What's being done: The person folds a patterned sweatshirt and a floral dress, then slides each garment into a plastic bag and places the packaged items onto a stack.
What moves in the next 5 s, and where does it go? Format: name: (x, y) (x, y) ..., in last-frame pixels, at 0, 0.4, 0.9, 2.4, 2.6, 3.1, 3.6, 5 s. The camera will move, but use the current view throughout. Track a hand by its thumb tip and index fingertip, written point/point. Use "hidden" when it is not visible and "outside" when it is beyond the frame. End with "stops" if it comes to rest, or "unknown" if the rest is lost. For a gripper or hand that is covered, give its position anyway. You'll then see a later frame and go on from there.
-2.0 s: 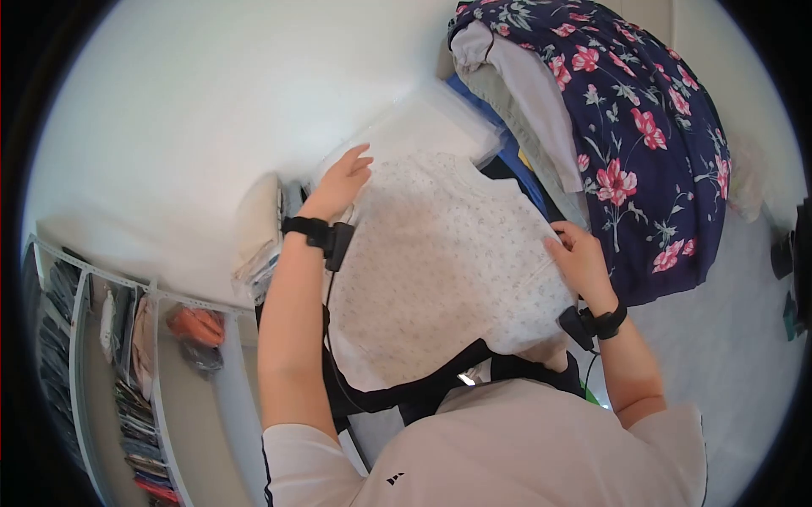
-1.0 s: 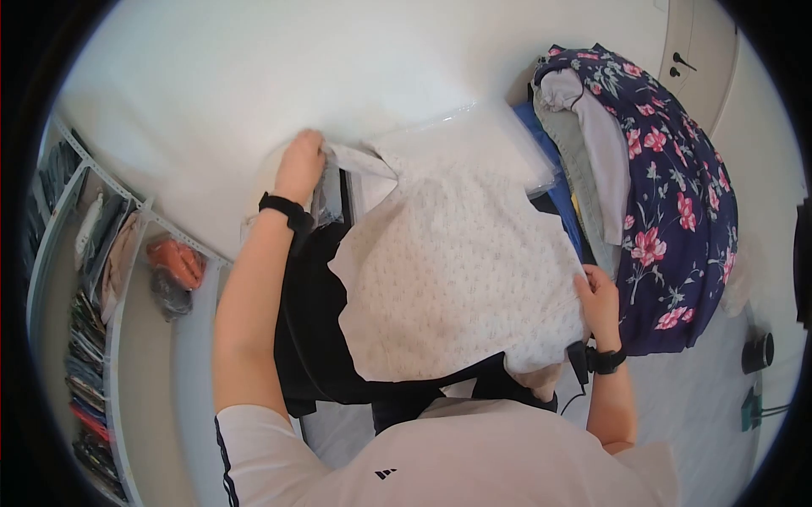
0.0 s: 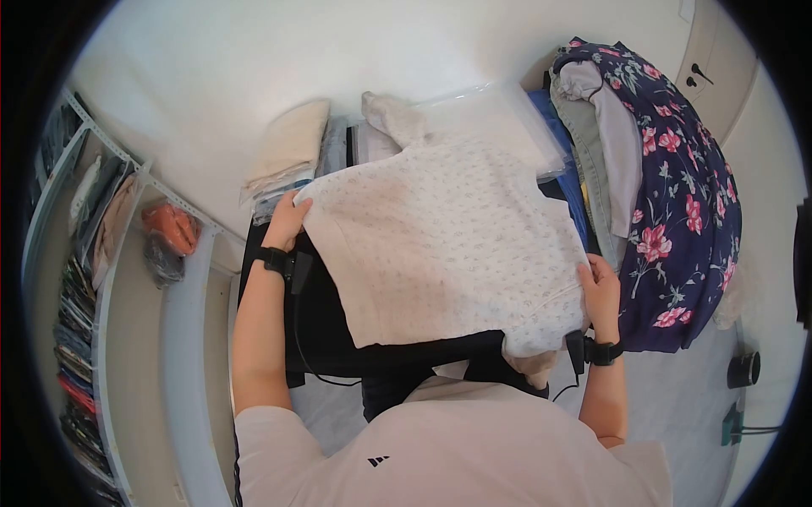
white patterned sweatshirt: (447, 241) (445, 247) (438, 260) (440, 269) (418, 252) (427, 242) (435, 265) (444, 262)
left hand: (312, 198)/(311, 195) (318, 257)/(314, 269) (326, 357)/(324, 364) (342, 349)/(343, 339) (326, 308)/(332, 309) (330, 319)/(335, 311) (310, 313)/(317, 315) (421, 307)/(429, 282)
right hand: (580, 266)/(582, 259) (580, 265)/(581, 258) (576, 264)/(577, 257) (605, 294)/(577, 287) (594, 197)/(553, 188) (546, 234)/(545, 233) (550, 270)/(559, 271) (526, 297)/(520, 281)

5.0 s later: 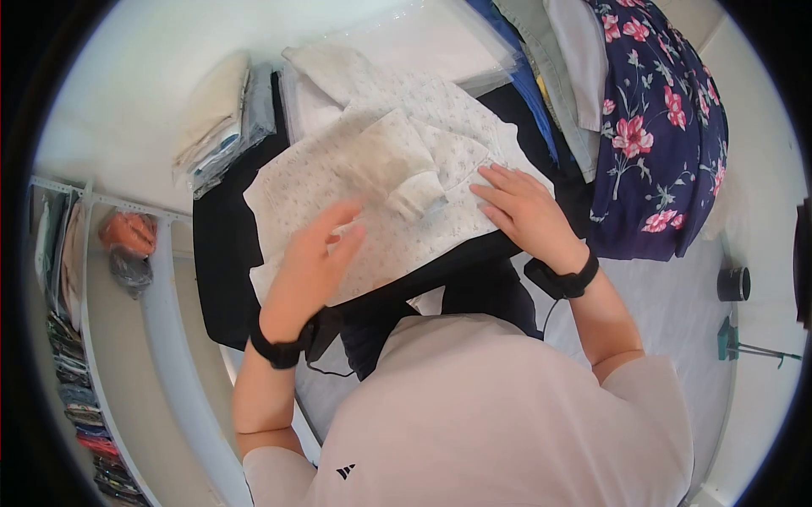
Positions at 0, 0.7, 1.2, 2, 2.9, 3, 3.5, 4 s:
white patterned sweatshirt: (387, 184) (398, 190) (377, 199) (369, 194) (367, 193) (362, 193) (336, 216) (384, 207)
left hand: (364, 240)/(370, 210) (261, 238)/(255, 195) (253, 266)/(250, 220) (231, 268)/(232, 237) (268, 190)/(272, 165) (262, 187)/(268, 165) (249, 229)/(256, 192) (308, 234)/(325, 198)
right hand: (491, 209)/(480, 192) (526, 200)/(531, 176) (528, 201)/(535, 189) (547, 196)/(525, 164) (337, 65)/(359, 65) (341, 50)/(356, 52) (393, 163)/(382, 147) (478, 119)/(442, 103)

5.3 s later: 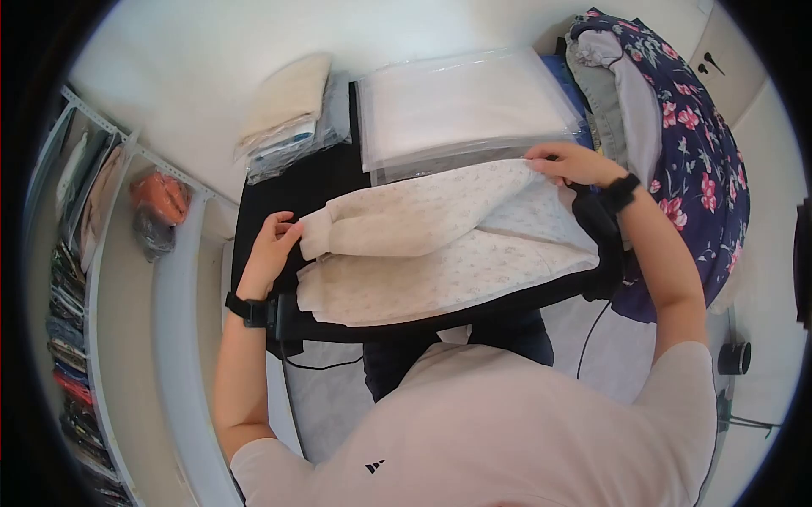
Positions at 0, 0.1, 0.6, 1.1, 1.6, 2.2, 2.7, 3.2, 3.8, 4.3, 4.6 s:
white patterned sweatshirt: (447, 238) (443, 239) (433, 244) (446, 243) (444, 239) (424, 259) (507, 237) (502, 231) (483, 244) stops
left hand: (300, 226)/(294, 214) (298, 228)/(290, 210) (307, 253)/(300, 234) (332, 242)/(339, 262) (328, 248)/(337, 259) (294, 248)/(323, 235) (504, 213)/(509, 204) (491, 287)/(503, 243) (480, 278)/(490, 229) (474, 241)/(482, 191) (495, 175)/(484, 160)
right hand: (533, 168)/(529, 165) (536, 165)/(530, 158) (455, 278)/(440, 232) (487, 254)/(505, 246) (454, 257)/(457, 214) (410, 304)/(401, 260) (507, 234)/(468, 224) (535, 269)/(511, 256) (517, 295)/(507, 254) (528, 306)/(508, 256) (529, 305)/(507, 257)

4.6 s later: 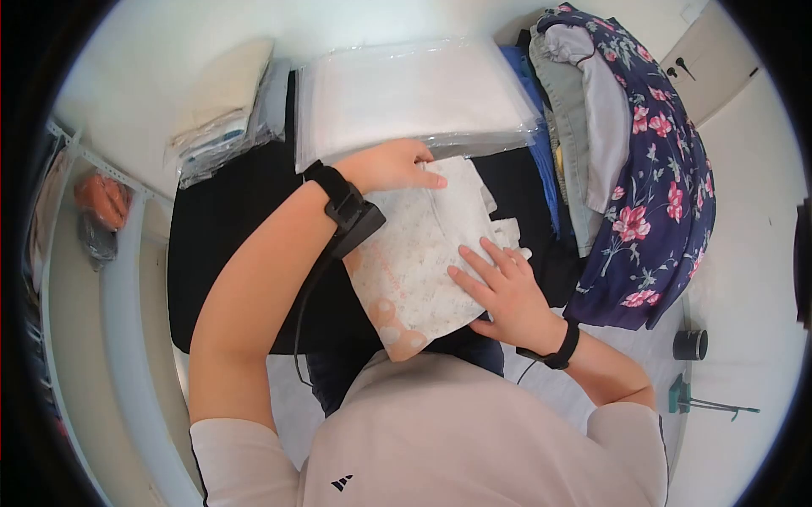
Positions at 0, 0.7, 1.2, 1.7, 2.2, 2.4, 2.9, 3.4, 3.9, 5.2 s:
white patterned sweatshirt: (429, 251) (422, 250) (407, 250) (389, 240) (399, 253) (406, 257) (409, 316) (431, 334) (555, 244) (598, 272)
clear plastic bag: (425, 137) (425, 137) (425, 137) (425, 137) (425, 137) (425, 137) (425, 137) (425, 137) (416, 150) (409, 202)
left hand: (441, 180)/(429, 161) (347, 292)/(401, 259) (382, 312)/(404, 275) (310, 240)/(316, 223) (364, 228)/(362, 193) (380, 272)/(382, 227) (387, 289)/(398, 234) (460, 295)/(473, 246) (341, 230)/(318, 193) (385, 294)/(380, 251)
right hand: (477, 320)/(452, 273) (476, 316)/(454, 273) (484, 279)/(462, 249) (468, 242)/(430, 227) (468, 250)/(431, 233) (468, 248)/(433, 231) (474, 310)/(456, 284) (471, 328)/(448, 295) (574, 264)/(543, 240) (619, 295)/(592, 266)

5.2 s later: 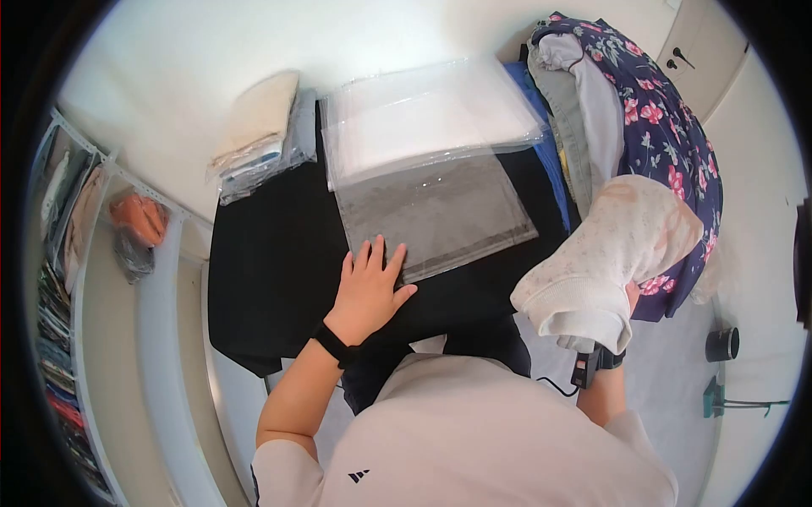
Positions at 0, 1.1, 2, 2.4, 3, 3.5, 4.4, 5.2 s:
white patterned sweatshirt: (606, 260) (462, 284) (495, 234) (493, 205) (509, 167) (449, 179) (415, 196) (409, 194)
clear plastic bag: (431, 213) (438, 196) (406, 127) (485, 130) (512, 164) (466, 208) (438, 218) (427, 218)
left hand: (410, 290)/(404, 252) (395, 261)/(407, 224) (469, 236)/(504, 192) (460, 251)/(466, 198) (423, 267)/(417, 235) (435, 308)/(427, 317) (409, 305)/(365, 271) (436, 337)/(442, 312)
right hand: (628, 278)/(602, 256) (510, 318)/(505, 292) (506, 218)/(492, 209) (514, 215)/(480, 194) (536, 175)/(510, 164) (458, 176)/(475, 164) (435, 160)/(459, 156) (410, 267)/(372, 212)

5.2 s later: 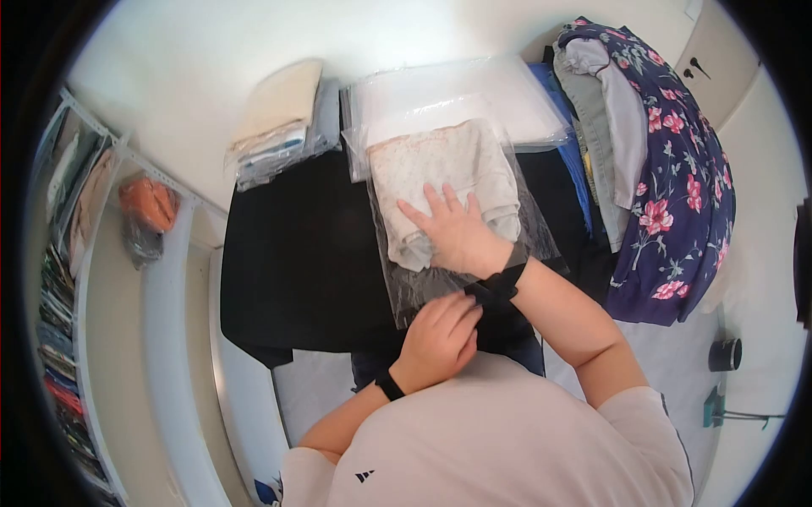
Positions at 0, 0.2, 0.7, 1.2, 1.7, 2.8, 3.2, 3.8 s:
white patterned sweatshirt: (444, 188) (440, 176) (436, 173) (436, 173) (441, 207) (444, 224) (445, 224) (434, 222)
clear plastic bag: (454, 213) (455, 207) (451, 206) (451, 225) (445, 253) (448, 233) (448, 232) (440, 229)
left hand: (464, 332)/(473, 307) (456, 322)/(465, 293) (443, 333)/(455, 305) (356, 247)/(363, 265) (354, 287)/(352, 304) (366, 281)/(378, 294) (366, 265)/(375, 288) (359, 264)/(363, 278)
right hand: (437, 261)/(402, 204) (442, 231)/(401, 186) (439, 258)/(411, 209) (530, 191)/(530, 218) (541, 256)/(543, 268) (543, 247)/(529, 267) (544, 248)/(538, 259) (466, 244)/(459, 211)

